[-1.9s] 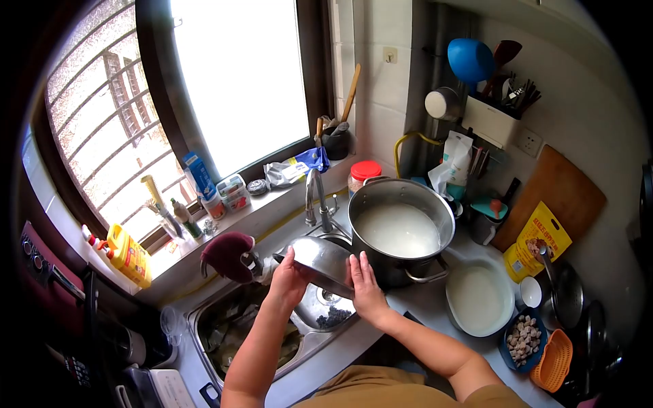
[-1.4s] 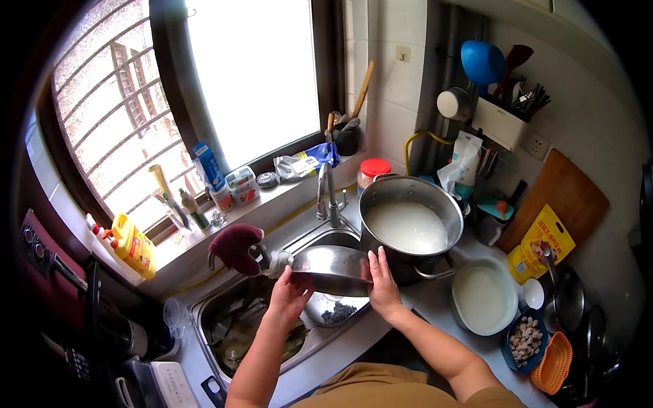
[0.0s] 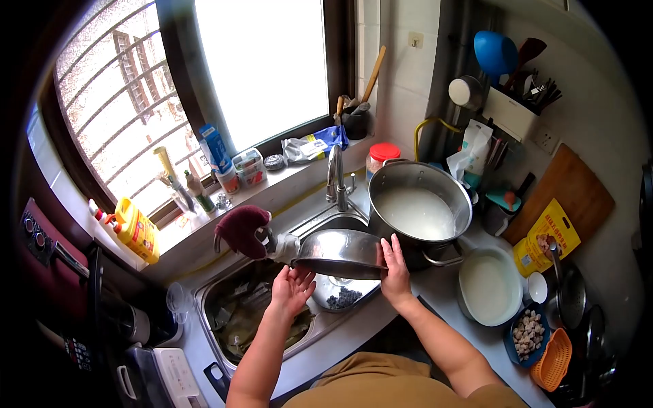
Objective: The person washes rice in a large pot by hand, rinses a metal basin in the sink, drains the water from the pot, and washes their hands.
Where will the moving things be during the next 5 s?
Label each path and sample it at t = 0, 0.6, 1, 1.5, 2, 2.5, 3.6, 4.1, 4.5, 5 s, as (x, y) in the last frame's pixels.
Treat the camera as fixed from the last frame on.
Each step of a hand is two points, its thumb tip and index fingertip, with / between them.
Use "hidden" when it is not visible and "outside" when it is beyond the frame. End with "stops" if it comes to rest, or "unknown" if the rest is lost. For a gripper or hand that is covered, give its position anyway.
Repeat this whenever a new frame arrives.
round stainless steel basin: (340, 253) (341, 249) (338, 249) (343, 246) (347, 252) (333, 263) (325, 269) (320, 285) (276, 302) (331, 259)
left hand: (286, 266)/(304, 264) (289, 271)/(302, 271) (291, 276)/(300, 275) (294, 281)/(303, 281) (310, 281)/(312, 281) (302, 299)/(302, 301) (311, 315)/(313, 306) (308, 324)/(310, 321) (282, 347)/(281, 341) (320, 285)/(303, 276)
right hand: (381, 256)/(385, 241) (387, 259)/(387, 242) (387, 260)/(390, 244) (397, 261)/(400, 245) (389, 280)/(393, 262) (384, 274)/(378, 273) (399, 195)/(397, 199) (399, 208)/(392, 201) (365, 279)/(354, 259) (362, 283)/(361, 282)

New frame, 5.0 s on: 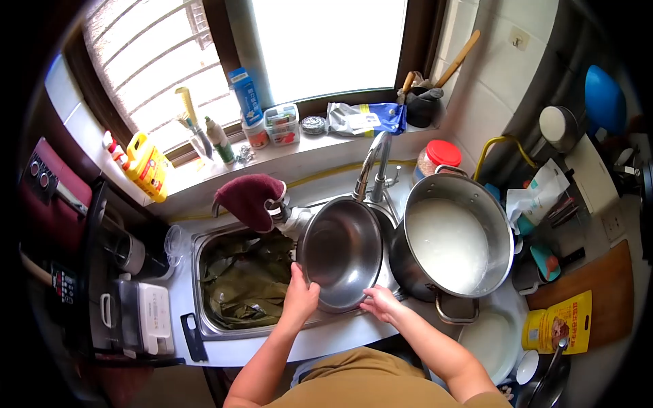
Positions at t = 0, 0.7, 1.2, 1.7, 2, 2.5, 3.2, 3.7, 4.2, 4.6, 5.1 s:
left hand: (313, 285)/(301, 266) (322, 274)/(321, 266) (328, 258)/(322, 250) (433, 213)/(432, 211) (417, 219)/(417, 225) (419, 216)/(419, 223) (431, 211)/(430, 220) (429, 227)/(425, 218) (465, 204)/(461, 199) (470, 207)/(469, 198) (458, 220)/(461, 205)
right hand: (363, 292)/(363, 288) (374, 294)/(370, 289) (446, 249)/(435, 241) (455, 209)/(451, 215) (454, 217)/(453, 220) (449, 223)/(440, 231) (448, 214)/(439, 219) (444, 226)/(446, 222) (479, 192)/(475, 188) (484, 210)/(481, 206) (482, 211)/(478, 206)

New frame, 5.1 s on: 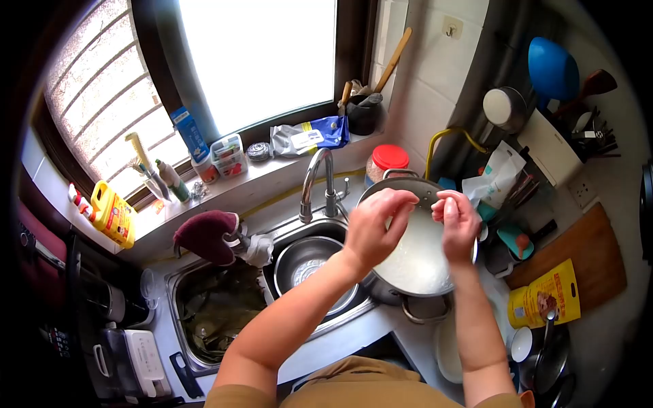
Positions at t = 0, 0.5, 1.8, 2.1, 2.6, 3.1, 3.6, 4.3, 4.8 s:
round stainless steel basin: (311, 272) (314, 276) (229, 331) (199, 356) (188, 371) (183, 369) stops
left hand: (404, 225)/(405, 209) (301, 305)/(282, 296) (225, 371)/(222, 372) (217, 390)/(215, 392) (209, 405)/(213, 406) (197, 353)/(185, 349) (300, 253)/(298, 247) (369, 248)/(362, 229) (363, 259)/(363, 237)
right hand: (429, 211)/(426, 207) (329, 299)/(324, 290) (268, 365)/(261, 364) (235, 358)/(226, 357) (220, 370)/(204, 369) (258, 330)/(253, 319) (330, 305)/(322, 293) (465, 233)/(468, 227) (476, 229)/(474, 222)

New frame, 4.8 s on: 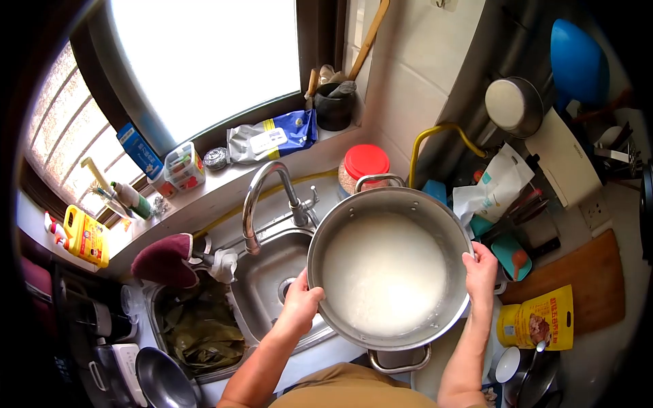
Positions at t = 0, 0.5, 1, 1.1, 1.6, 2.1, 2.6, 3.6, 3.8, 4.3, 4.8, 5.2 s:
large steel pot of rice: (391, 268) (408, 271) (402, 267) (401, 266) (400, 272) (395, 273) (384, 277) (370, 277) (368, 276) (365, 278) (362, 279) (358, 280)
left hand: (323, 294)/(326, 265) (337, 295)/(340, 271) (334, 283)/(337, 269) (334, 282)/(335, 269) (332, 291)/(336, 280) (311, 278)/(332, 277) (297, 286)/(308, 283) (293, 285)/(301, 285) (291, 285)/(300, 284) (287, 285)/(298, 284) stops
right hand: (465, 254)/(464, 245) (487, 256)/(485, 247) (482, 248)/(481, 238) (482, 246)/(480, 236) (480, 250)/(477, 242) (476, 253)/(476, 240) (466, 254)/(466, 244) (452, 248)/(453, 233) (449, 247)/(451, 232) (443, 249)/(444, 240) (437, 249)/(438, 236) (434, 252)/(434, 236)

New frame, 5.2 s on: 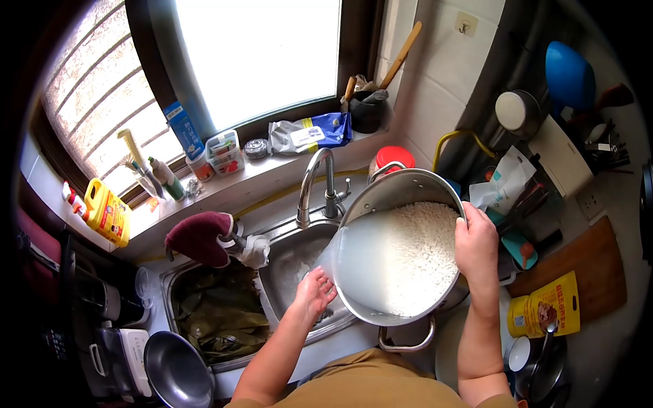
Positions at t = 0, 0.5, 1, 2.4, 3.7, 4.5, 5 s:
large steel pot of rice: (401, 248) (399, 249) (399, 249) (392, 250) (392, 251) stops
left hand: (321, 270)/(326, 268) (319, 272)/(318, 267) (322, 276)/(319, 265) (323, 282)/(321, 267) (325, 285)/(320, 268) stops
right hand: (463, 220)/(462, 208) (461, 221)/(460, 207) (460, 222)/(458, 208) (448, 222)/(449, 205) (443, 225)/(445, 207) (435, 226)/(438, 208) (432, 227)/(435, 209)

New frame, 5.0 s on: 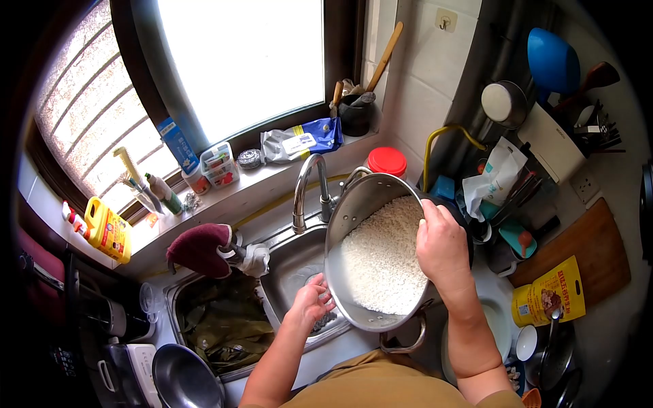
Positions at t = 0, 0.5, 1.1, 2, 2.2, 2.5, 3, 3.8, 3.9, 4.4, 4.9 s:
large steel pot of rice: (383, 252) (383, 251) (383, 252) (383, 252) (384, 252) (383, 252) (383, 252) (384, 252) (384, 252) (404, 250) (435, 248)
left hand: (327, 291)/(325, 273) (327, 291)/(325, 273) (326, 291)/(323, 274) (326, 292)/(323, 275) (326, 292)/(323, 275) (326, 292)/(323, 275) (326, 292)/(323, 275) (326, 292)/(323, 276) (326, 292)/(323, 276) (336, 287)/(338, 268) (360, 264)/(363, 253)

